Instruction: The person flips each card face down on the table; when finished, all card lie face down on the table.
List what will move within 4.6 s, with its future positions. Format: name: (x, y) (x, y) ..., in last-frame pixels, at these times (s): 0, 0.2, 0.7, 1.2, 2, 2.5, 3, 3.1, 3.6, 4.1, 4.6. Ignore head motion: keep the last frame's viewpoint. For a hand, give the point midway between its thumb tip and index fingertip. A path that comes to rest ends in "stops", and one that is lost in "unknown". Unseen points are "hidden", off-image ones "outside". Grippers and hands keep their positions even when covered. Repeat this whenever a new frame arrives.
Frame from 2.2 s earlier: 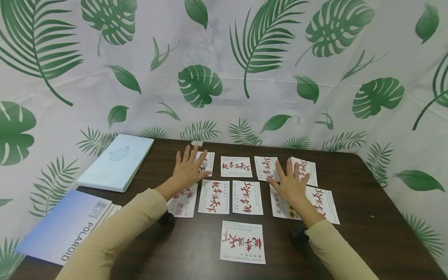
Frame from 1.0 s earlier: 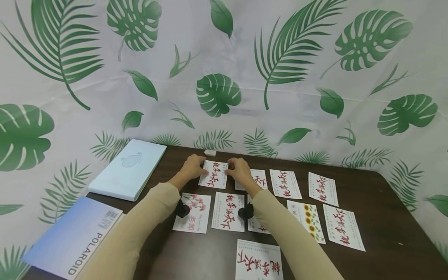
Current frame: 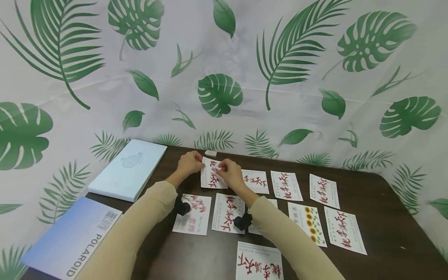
white card with red calligraphy: (214, 173) (214, 172) (218, 160) (209, 173) stops
white card with red calligraphy: (253, 181) (253, 181) (253, 181) (253, 181) (252, 181) (250, 180) (247, 175) (247, 174) (250, 169) (251, 163) (246, 177)
left hand: (205, 163) (206, 161) (213, 158) (202, 171) (206, 168) (237, 168) (238, 165) (238, 164) (243, 157) (238, 165) (234, 178)
right hand: (220, 169) (209, 174) (228, 163) (223, 176) (263, 174) (264, 172) (245, 176) (240, 178) (252, 170) (268, 168) (263, 182)

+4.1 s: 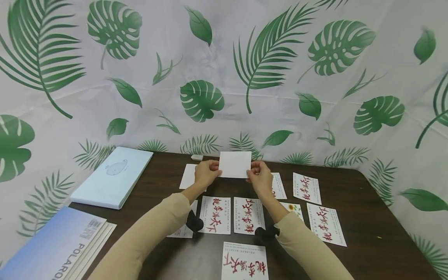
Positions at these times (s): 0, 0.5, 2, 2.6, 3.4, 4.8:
white card with red calligraphy: (234, 165) (231, 179) stops
left hand: (222, 167) (219, 180) (235, 172) (262, 170) (260, 169) (262, 180)
right hand: (251, 169) (248, 182) (282, 175) (285, 173) (271, 179) (285, 180)

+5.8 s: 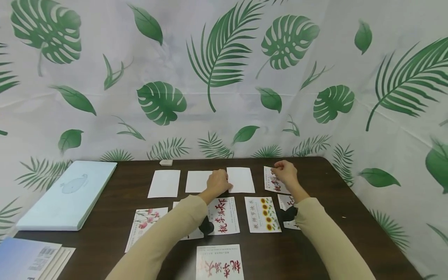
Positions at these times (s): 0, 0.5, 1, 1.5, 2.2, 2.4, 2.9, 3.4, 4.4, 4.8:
white card with red calligraphy: (278, 180) (277, 181) (276, 180) (274, 178) (274, 179) (274, 179) (271, 178) (274, 168) (274, 178) (274, 178)
left hand: (231, 185) (232, 180) (254, 170) (263, 167) (264, 167) (264, 167) (265, 166) (270, 167) (266, 178) (266, 181)
right hand: (274, 169) (287, 173) (289, 171) (288, 169) (285, 169) (276, 175) (268, 180) (284, 166) (288, 181) (288, 182)

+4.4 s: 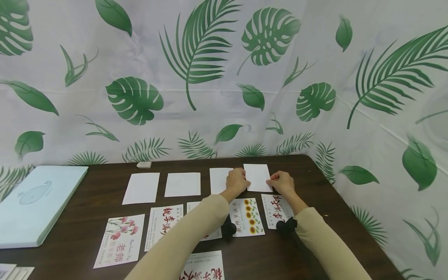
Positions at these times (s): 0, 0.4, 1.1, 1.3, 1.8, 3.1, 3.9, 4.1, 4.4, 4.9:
pink carnation card: (120, 240) (120, 240) (120, 240) (120, 240) (120, 240) (116, 235) (114, 232) (115, 232) (119, 224) (112, 228)
left hand: (249, 178) (250, 181) (245, 175) (228, 175) (152, 193) (109, 221) (113, 206) (117, 204) (120, 216) (104, 225)

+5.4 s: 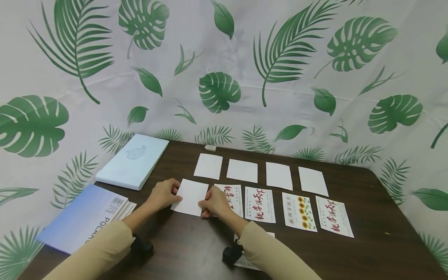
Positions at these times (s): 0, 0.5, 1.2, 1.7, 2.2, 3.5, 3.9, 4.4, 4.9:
left hand: (182, 193) (182, 193) (205, 183) (217, 183) (219, 180) (217, 193) (215, 198) (215, 199) (216, 195)
right hand: (205, 201) (240, 188) (242, 189) (242, 188) (220, 195) (240, 200) (239, 204) (254, 194) (271, 192)

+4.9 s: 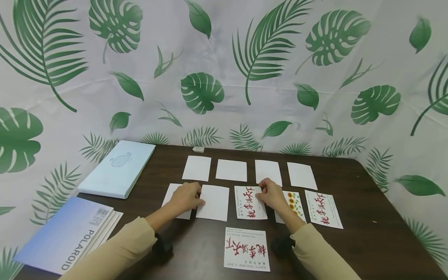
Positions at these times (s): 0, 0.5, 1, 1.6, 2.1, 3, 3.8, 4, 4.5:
white card with red calligraphy: (250, 202) (248, 203) (249, 202) (248, 201) (248, 201) (252, 193) (248, 205) stops
left hand: (205, 197) (230, 186) (242, 185) (240, 184) (244, 184) (240, 194) (238, 206) stops
right hand: (261, 190) (264, 191) (266, 190) (245, 199) (243, 200) (267, 194) (262, 205) (263, 204) (297, 194)

